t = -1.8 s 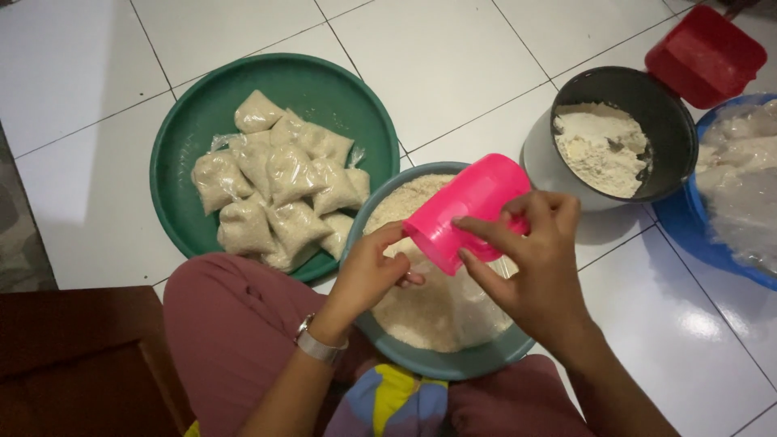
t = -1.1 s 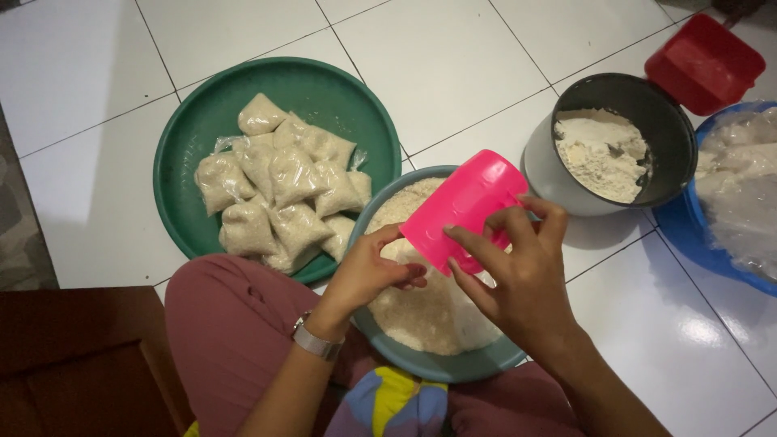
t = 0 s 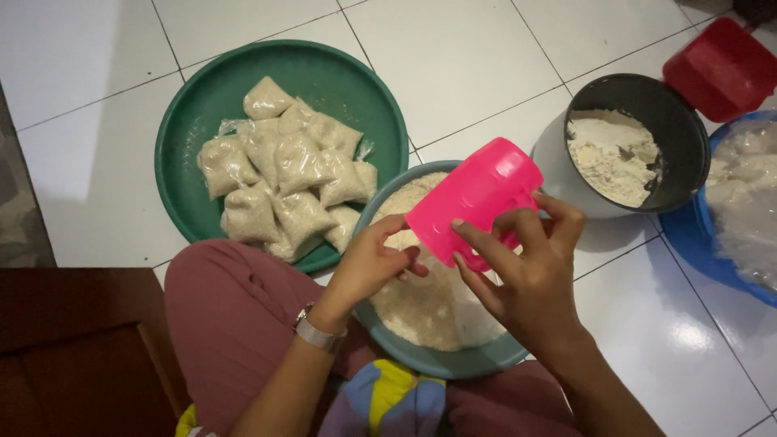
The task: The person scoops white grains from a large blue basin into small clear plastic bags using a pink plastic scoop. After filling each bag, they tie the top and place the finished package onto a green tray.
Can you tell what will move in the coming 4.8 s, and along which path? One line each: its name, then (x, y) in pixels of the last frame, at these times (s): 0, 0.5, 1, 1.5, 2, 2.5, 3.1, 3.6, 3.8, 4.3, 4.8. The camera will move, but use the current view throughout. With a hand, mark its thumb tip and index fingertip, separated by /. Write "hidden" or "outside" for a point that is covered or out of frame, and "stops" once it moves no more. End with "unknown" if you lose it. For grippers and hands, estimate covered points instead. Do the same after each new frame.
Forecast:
pink plastic scoop with handle: (474, 200) (472, 203) (472, 201) (468, 201) (463, 200) (487, 183) (482, 195) (479, 230) (491, 218) (505, 207) (498, 207)
small clear plastic bag of grains: (413, 252) (412, 253) (410, 254) (408, 254) (407, 257) (415, 258) (420, 262) (415, 262) (420, 262) (428, 260) (427, 257)
left hand: (420, 248)/(431, 227) (406, 248)/(426, 221) (397, 241)/(423, 218) (399, 242)/(424, 209) (415, 235)/(427, 210) (394, 240)/(414, 236) (413, 258)/(431, 239) (429, 267)/(427, 240) (414, 255)/(432, 234) (412, 252)/(441, 229) (439, 265)/(450, 228)
right hand: (460, 248)/(460, 226) (458, 246)/(463, 221) (458, 253)/(463, 225) (454, 250)/(455, 227) (446, 248)/(448, 231) (473, 231)/(482, 195) (460, 222)/(466, 206) (486, 232)/(488, 211) (506, 225)/(512, 198) (496, 250)/(512, 205) (476, 256)/(486, 224)

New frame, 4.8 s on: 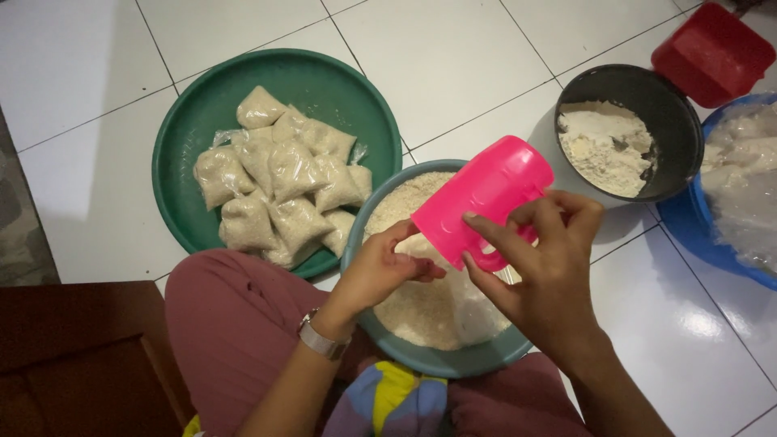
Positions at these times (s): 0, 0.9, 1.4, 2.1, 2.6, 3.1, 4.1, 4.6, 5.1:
pink plastic scoop with handle: (483, 200) (471, 204) (476, 186) (454, 213) (467, 220) (495, 210) (460, 211) (453, 215) (508, 192)
small clear plastic bag of grains: (419, 254) (409, 251) (415, 253) (413, 273) (414, 274) (421, 261) (399, 256) (396, 264) (431, 267)
left hand: (431, 261)/(441, 224) (433, 267)/(443, 225) (414, 253)/(428, 221) (395, 266)/(427, 244) (398, 276)/(432, 251) (423, 271)/(447, 227) (424, 271)/(435, 230) (430, 269)/(433, 225) (419, 276)/(449, 244)
right hand: (465, 250)/(472, 217) (452, 260)/(455, 232) (462, 242)/(476, 200) (438, 242)/(448, 222) (477, 224)/(484, 200) (499, 256)/(512, 210) (445, 272)/(458, 235) (442, 270)/(444, 251) (482, 233)/(507, 197)

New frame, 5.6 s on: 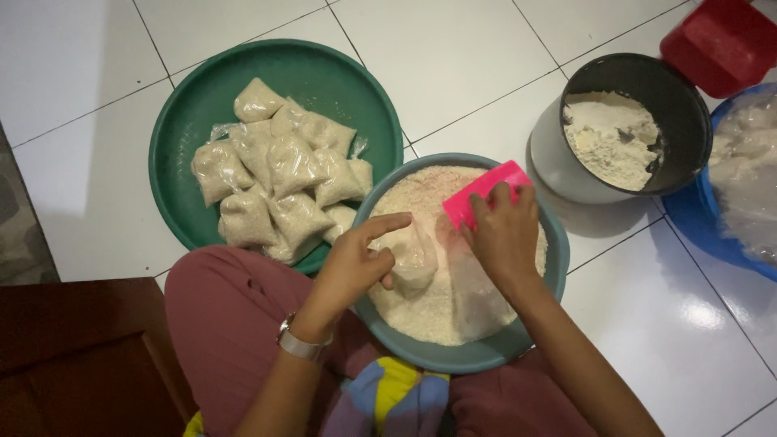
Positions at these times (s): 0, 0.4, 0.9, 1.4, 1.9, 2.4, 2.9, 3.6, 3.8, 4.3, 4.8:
pink plastic scoop with handle: (484, 193) (462, 216) (490, 202) (478, 206) (464, 207) (471, 193) (471, 199) (480, 215) (491, 202) (472, 208) (455, 216)
left hand: (388, 252)/(407, 222) (383, 249)/(404, 224) (397, 250)/(414, 219) (432, 261)/(431, 218) (428, 262)/(427, 224) (419, 261)/(420, 224) (414, 261)/(424, 227) (391, 260)/(415, 223) (406, 262)/(427, 224) (412, 255)/(434, 228) (422, 255)/(433, 245)
right hand: (469, 226)/(475, 200) (453, 236)/(462, 214) (494, 225)/(504, 190) (462, 252)/(472, 220) (458, 260)/(455, 228) (458, 252)/(465, 217) (454, 231)/(458, 210) (482, 228)/(488, 203) (494, 228)/(500, 193) (456, 254)/(465, 221) (439, 275)/(448, 237)

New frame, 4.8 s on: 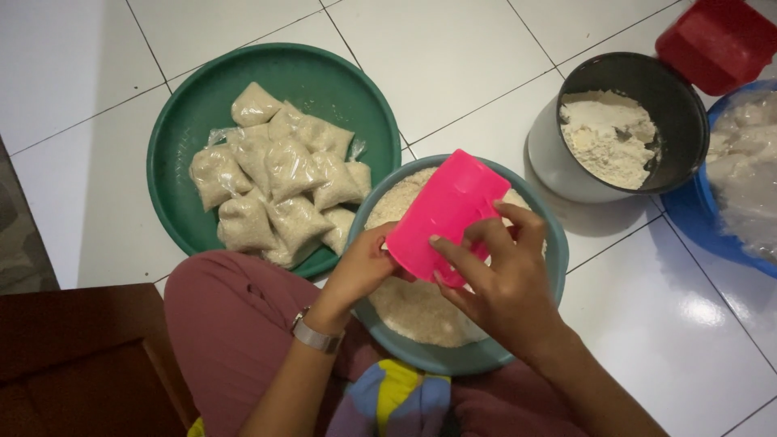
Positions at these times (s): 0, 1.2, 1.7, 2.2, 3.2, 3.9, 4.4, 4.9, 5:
pink plastic scoop with handle: (448, 215) (462, 219) (469, 217) stops
small clear plastic bag of grains: (402, 268) (418, 261) (429, 269) (428, 268) (426, 267) (423, 263) (424, 260) (431, 259) (433, 260)
left hand: (417, 254)/(428, 245) (402, 252)/(429, 232) (411, 256)/(443, 236) (419, 272)/(426, 250) (436, 265)/(424, 259) (424, 261)/(420, 259) (450, 275)/(447, 224) (445, 284)/(430, 231) (449, 285)/(427, 222)
right hand: (434, 274)/(442, 236) (442, 246)/(460, 225) (460, 268)/(436, 259) (455, 247)/(454, 247) (450, 273)/(450, 266) (459, 267)/(457, 253) (438, 262)/(436, 260) (443, 264)/(441, 262) (448, 265)/(444, 261)

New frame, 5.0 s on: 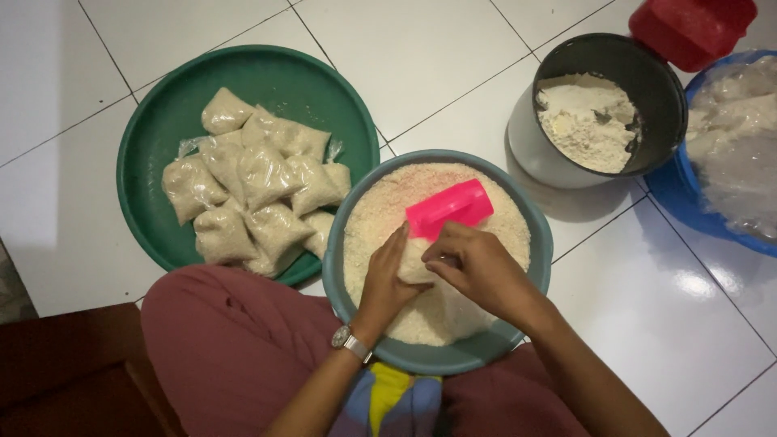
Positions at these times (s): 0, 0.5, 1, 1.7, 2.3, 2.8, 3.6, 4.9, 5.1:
small clear plastic bag of grains: (416, 261) (416, 264) (427, 265) (400, 274) (394, 275) (385, 272) (384, 265) (359, 264) (382, 281)
left hand: (436, 285)/(409, 222) (442, 266)/(434, 245) (425, 265)/(439, 252) (374, 238)/(393, 260) (343, 227)/(358, 253) (331, 226)/(349, 248) (326, 237)/(346, 250) (320, 229)/(336, 251) (387, 252)/(396, 272)
right hand: (430, 266)/(426, 262) (421, 275)/(415, 265) (442, 259)/(435, 249) (464, 251)/(457, 243) (395, 271)/(388, 265) (377, 314)/(376, 290) (424, 259)/(405, 261) (407, 293)/(401, 272) (392, 296)/(396, 245)

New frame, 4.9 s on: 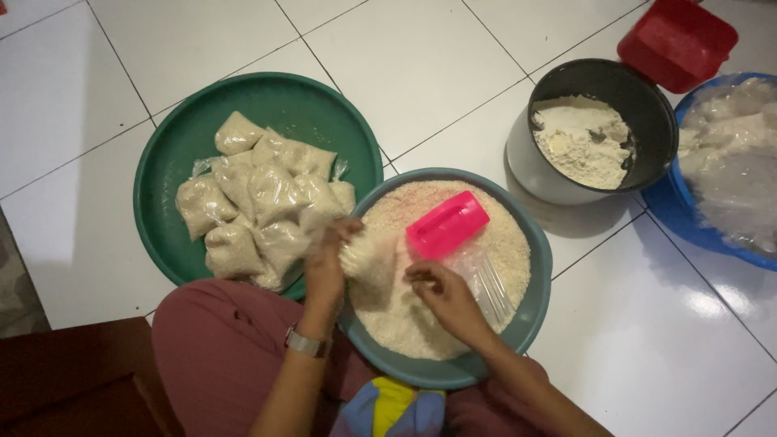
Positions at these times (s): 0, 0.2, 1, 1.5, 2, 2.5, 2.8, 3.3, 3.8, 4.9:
small clear plastic bag of grains: (368, 260) (390, 276) (393, 275) (388, 273) (378, 265) (380, 267) (407, 283) (403, 265) (415, 274) (413, 295)
left hand: (332, 226)/(346, 247) (394, 248)/(402, 268) (397, 261)/(409, 263) (337, 237)/(350, 259) (323, 232)/(333, 250) (347, 237)/(352, 255) (404, 278)/(418, 286) (359, 226)/(368, 249) (370, 233)/(391, 259) (413, 275)/(434, 281)
right hand: (414, 290)/(407, 271) (399, 290)/(402, 242) (414, 265)/(408, 248) (421, 268)/(398, 262) (405, 287)/(402, 297) (423, 278)/(414, 262) (398, 310)/(405, 241) (439, 278)/(424, 267) (418, 303)/(437, 258) (429, 273)/(425, 247)

